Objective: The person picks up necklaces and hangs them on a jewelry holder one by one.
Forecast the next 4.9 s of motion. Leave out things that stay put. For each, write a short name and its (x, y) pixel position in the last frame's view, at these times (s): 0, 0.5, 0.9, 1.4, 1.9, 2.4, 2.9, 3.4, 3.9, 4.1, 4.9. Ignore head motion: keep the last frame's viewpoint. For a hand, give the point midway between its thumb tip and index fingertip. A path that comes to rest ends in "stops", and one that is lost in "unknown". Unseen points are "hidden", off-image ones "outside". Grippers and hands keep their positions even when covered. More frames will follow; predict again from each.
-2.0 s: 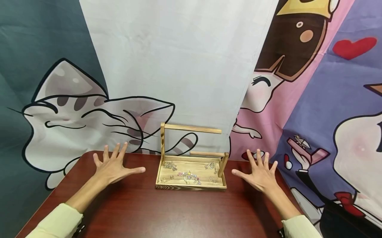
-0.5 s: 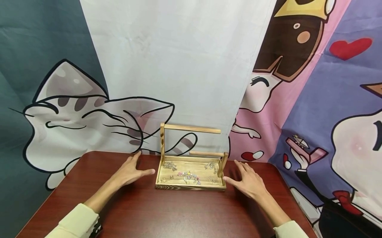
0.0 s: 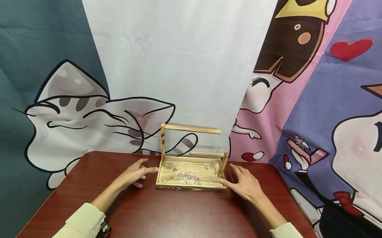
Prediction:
left hand: (151, 164) (155, 169) (158, 171) (160, 173) (159, 175) stops
right hand: (226, 172) (221, 174) (221, 175) (216, 180) (206, 177) (199, 178) (194, 175) (192, 175) (191, 176) (191, 176) (192, 173)

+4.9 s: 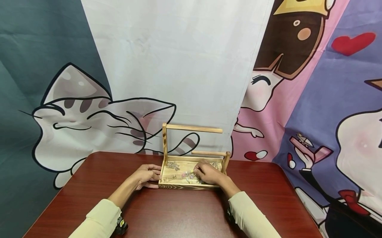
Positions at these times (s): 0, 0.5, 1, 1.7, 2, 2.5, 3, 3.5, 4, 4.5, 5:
colorful beaded necklace: (191, 176) (192, 174) (192, 174) (192, 174) (192, 174) (192, 174) (193, 173) (194, 173) (194, 173) (193, 171) (194, 168)
right hand: (194, 173) (194, 171) (196, 172) (196, 172) (196, 172) (195, 172) (196, 170) (196, 169) (196, 169) (195, 166) (195, 162)

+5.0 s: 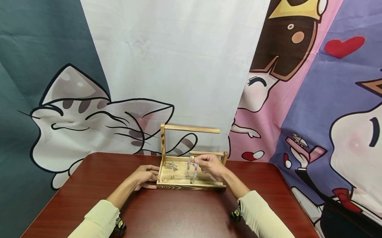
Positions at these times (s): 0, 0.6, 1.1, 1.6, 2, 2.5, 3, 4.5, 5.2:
colorful beaded necklace: (192, 167) (197, 160) (196, 157) (193, 151) (195, 144) (198, 133) (209, 123) (227, 120) (221, 124)
right hand: (193, 162) (198, 153) (197, 149) (193, 142) (195, 133) (200, 122) (210, 111) (228, 106) (223, 111)

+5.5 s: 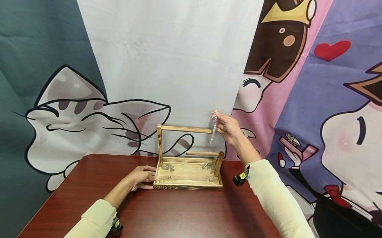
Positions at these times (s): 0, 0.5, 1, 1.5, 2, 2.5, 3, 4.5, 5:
colorful beaded necklace: (214, 126) (205, 130) (198, 133) (191, 135) (184, 136) (174, 138) (166, 140) stops
right hand: (215, 114) (204, 118) (197, 121) (189, 123) (181, 124) (170, 126) (163, 129) (167, 140) (166, 149)

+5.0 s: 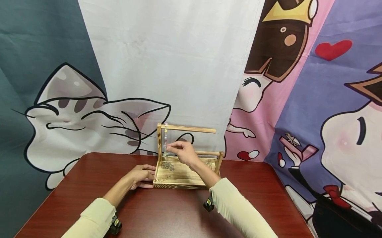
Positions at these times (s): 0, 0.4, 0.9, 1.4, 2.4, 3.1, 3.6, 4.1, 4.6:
silver chain necklace: (168, 166) (168, 166) (168, 166) (168, 166) (167, 166) (169, 167) (174, 168) (181, 169) (182, 170)
right hand: (166, 148) (166, 154) (170, 163) (172, 167) (165, 171) (169, 173) (179, 175) (185, 176) (186, 176)

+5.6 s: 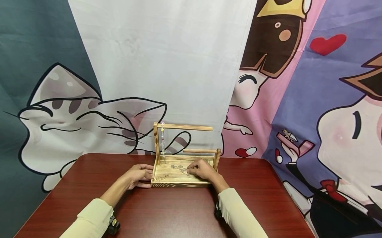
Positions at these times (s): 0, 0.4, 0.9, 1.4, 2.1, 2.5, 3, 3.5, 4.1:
right hand: (187, 172) (187, 172) (187, 171) (186, 172) (185, 171) (187, 171) (180, 170) (177, 172) (180, 170)

